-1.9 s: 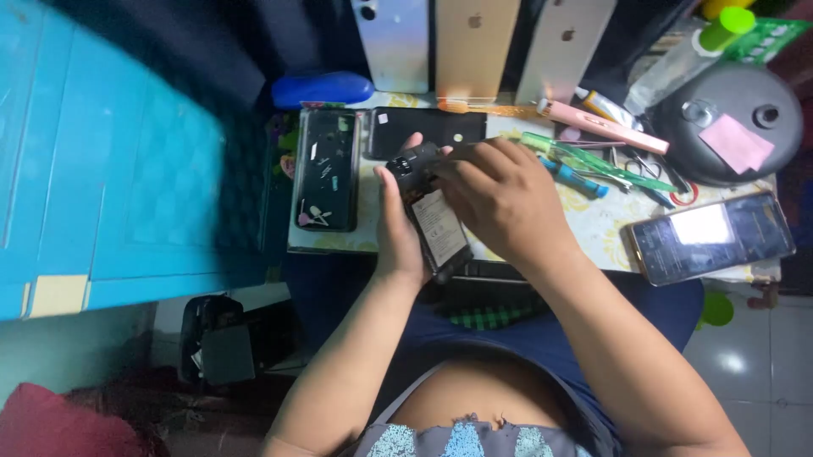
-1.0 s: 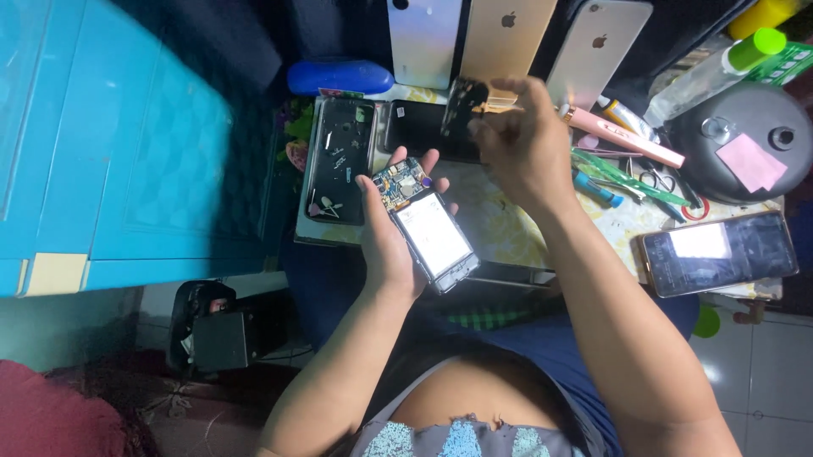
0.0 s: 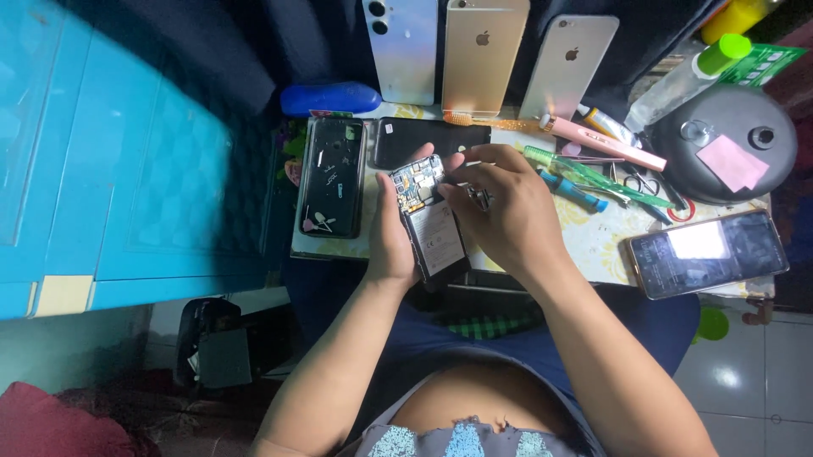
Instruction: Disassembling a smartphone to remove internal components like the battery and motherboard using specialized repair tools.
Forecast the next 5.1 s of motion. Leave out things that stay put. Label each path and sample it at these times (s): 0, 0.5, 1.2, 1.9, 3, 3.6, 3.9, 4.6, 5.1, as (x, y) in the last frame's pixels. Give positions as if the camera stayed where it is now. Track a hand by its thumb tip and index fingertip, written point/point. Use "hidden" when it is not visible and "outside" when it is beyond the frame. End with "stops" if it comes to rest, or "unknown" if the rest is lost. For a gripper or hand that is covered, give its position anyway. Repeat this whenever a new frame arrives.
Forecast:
opened smartphone with exposed battery: (429, 221) (404, 218) (411, 219) (409, 242) (462, 226) (461, 235) (466, 239) (451, 229) (440, 221)
black plastic motherboard cover: (480, 197) (480, 197) (484, 200) (416, 131) (407, 126) stops
left hand: (374, 176)/(430, 146) (335, 182)/(384, 149) (333, 197)/(376, 155) (337, 202)/(388, 168) (427, 187)/(470, 153) (436, 187)/(473, 159) (450, 185)/(486, 159) (410, 183)/(463, 153) (375, 194)/(411, 163)
right hand: (456, 183)/(453, 178) (464, 151)/(461, 146) (483, 232)/(496, 203) (433, 139)/(435, 135) (477, 214)/(488, 213) (476, 218)/(485, 207) (485, 218)/(484, 211) (503, 209)/(501, 203) (524, 228)/(534, 214)

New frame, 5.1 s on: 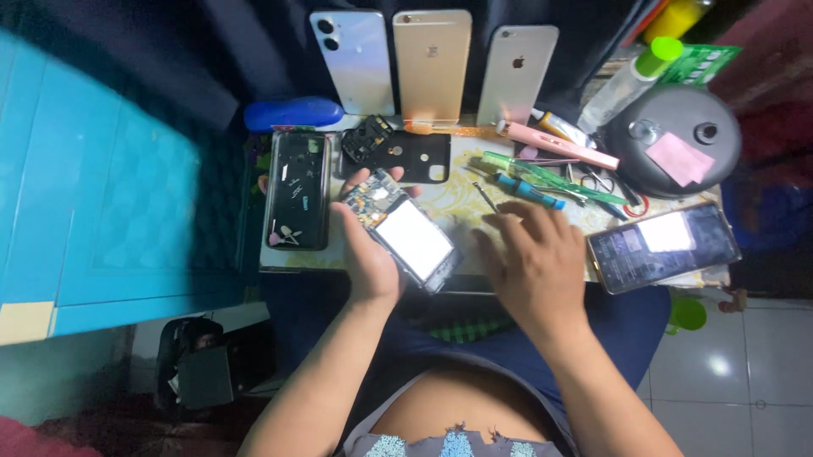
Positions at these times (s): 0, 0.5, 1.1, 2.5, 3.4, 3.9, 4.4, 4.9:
opened smartphone with exposed battery: (400, 230) (393, 240) (397, 243) (399, 232) (407, 223) stops
pink pen-shaped electric tool: (559, 146) (559, 146) (557, 148) (676, 165) (690, 130) (700, 136) (705, 137) (683, 132)
left hand: (333, 206)/(370, 174) (326, 202)/(372, 181) (332, 203)/(381, 186) (335, 216)/(363, 186) (351, 221)/(352, 168) (357, 217)/(361, 168) (359, 212)/(369, 166) (358, 210)/(369, 173)
right hand: (481, 232)/(490, 218) (658, 180)/(656, 163) (593, 178)/(590, 163) (686, 190)/(703, 180) (701, 151)/(729, 131) (683, 196)/(702, 177) (660, 197)/(656, 194) (619, 202)/(618, 193)

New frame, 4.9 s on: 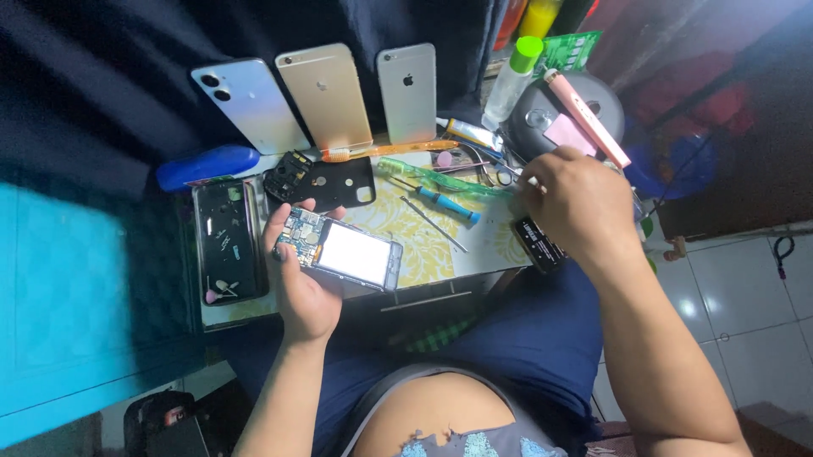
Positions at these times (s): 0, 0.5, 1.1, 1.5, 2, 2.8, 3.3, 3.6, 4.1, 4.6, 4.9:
opened smartphone with exposed battery: (340, 249) (338, 275) (332, 276) (334, 275) (323, 261) (320, 252) (324, 252) (327, 255) (320, 262) stops
dark blue plastic pry tool: (518, 194) (403, 216) (348, 243) (349, 244) (348, 239) (330, 240) (329, 232) (327, 237) (326, 243) (348, 231) (359, 224)
left hand: (279, 249)/(286, 210) (267, 247)/(316, 222) (256, 240)/(320, 210) (269, 237)/(325, 207) (274, 239)/(300, 192) (270, 232)/(300, 185) (269, 230)/(303, 183) (271, 232)/(298, 184) (295, 240)/(299, 186) stops
right hand: (531, 187)/(529, 179) (401, 237)/(394, 180) (336, 247)/(340, 238) (343, 244)/(340, 241) (349, 236)/(343, 232) (348, 249)/(334, 236) (353, 237)/(340, 227) (351, 245)/(336, 231) (352, 251)/(334, 239) (373, 233)/(367, 233) (380, 228)/(377, 220)

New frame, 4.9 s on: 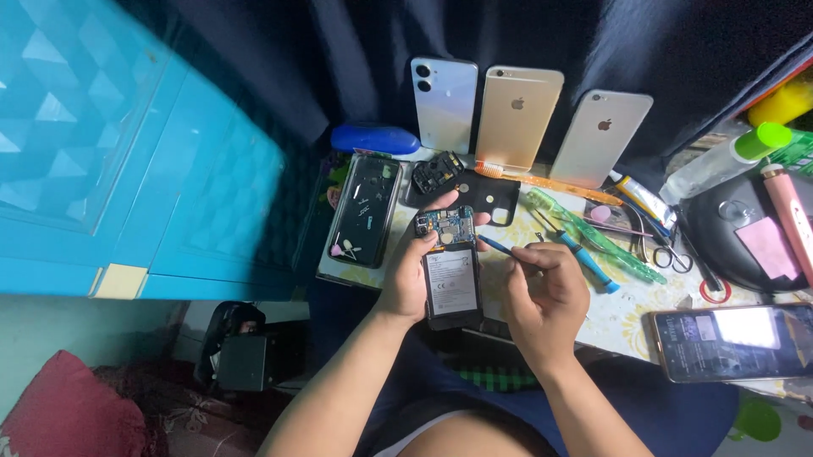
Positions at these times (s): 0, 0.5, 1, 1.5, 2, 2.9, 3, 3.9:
dark blue plastic pry tool: (500, 248) (507, 248) (502, 252) (494, 249) (491, 250) (504, 269) (506, 273) (500, 278)
left hand: (431, 237)/(453, 194) (436, 236)/(459, 199) (434, 235)/(456, 197) (430, 233)/(449, 194) (428, 236)/(448, 196) (387, 225)/(451, 201) stops
right hand: (517, 259)/(518, 251) (520, 256)/(520, 248) (512, 259)/(509, 249) (513, 259)/(510, 254) (508, 260)/(505, 253) (508, 275)/(508, 272) (517, 282)/(511, 277) (595, 265)/(608, 261)

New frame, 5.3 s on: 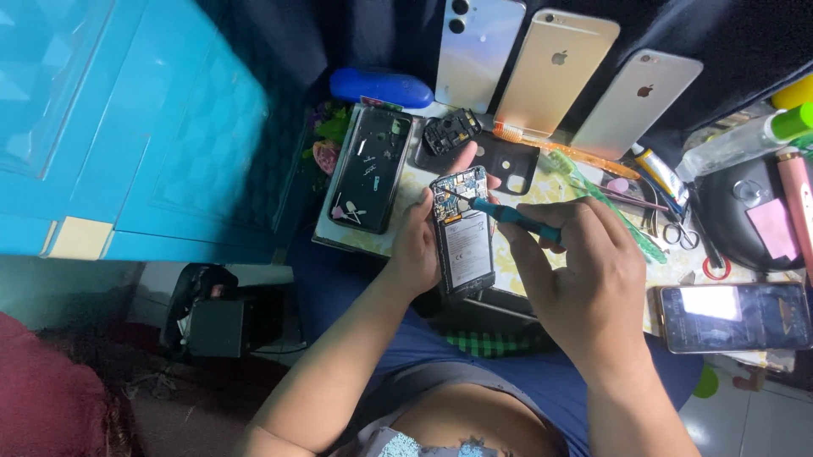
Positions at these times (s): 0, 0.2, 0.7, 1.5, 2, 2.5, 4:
opened smartphone with exposed battery: (464, 231) (464, 230) (466, 247) (467, 242) (493, 250) (500, 254) (499, 250)
light blue precision screwdriver: (506, 216) (505, 213) (501, 213) (501, 214) (554, 217) (538, 222) (546, 210)
left hand: (428, 190)/(470, 146) (428, 189)/(472, 144) (425, 188)/(483, 149) (425, 188)/(481, 148) (460, 191)/(516, 152) (470, 196)/(515, 149) (467, 193)/(514, 151)
right hand: (510, 227)/(533, 220) (508, 224)/(529, 212) (481, 220)/(494, 195) (481, 245)/(514, 161) (564, 238)/(551, 212) (528, 240)/(539, 202) (535, 210)/(538, 184)

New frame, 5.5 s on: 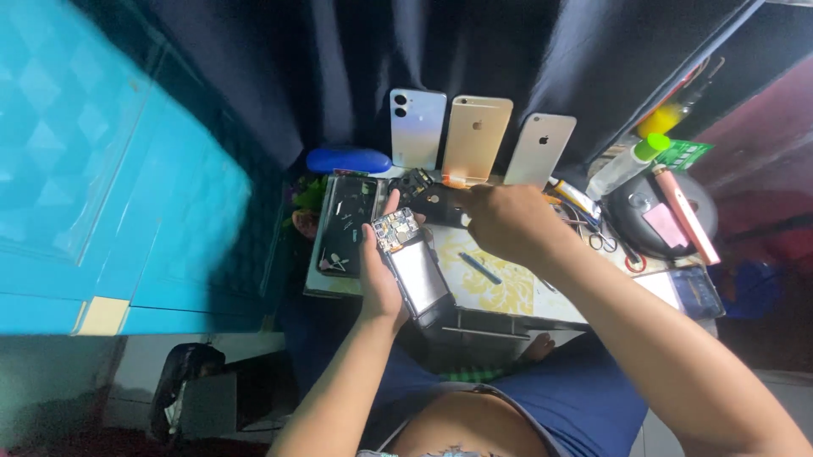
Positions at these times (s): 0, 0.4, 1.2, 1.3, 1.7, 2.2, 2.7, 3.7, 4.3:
opened smartphone with exposed battery: (413, 265) (416, 266) (439, 267) (439, 266) (441, 269) stops
light blue precision screwdriver: hidden hidden (476, 225) (484, 228) (492, 239) (495, 239) (484, 232) stops
left hand: (365, 223)/(395, 193) (367, 226)/(400, 194) (403, 224)/(443, 202) (407, 226)/(446, 204) (407, 224)/(449, 205) stops
right hand: (471, 222)/(468, 210) (471, 214)/(471, 220) (482, 230)/(460, 209) (485, 235)/(472, 220) (484, 242)/(479, 238) (484, 240)/(477, 237) (467, 226)/(480, 220) (471, 233)/(471, 217) (467, 228)/(480, 223)

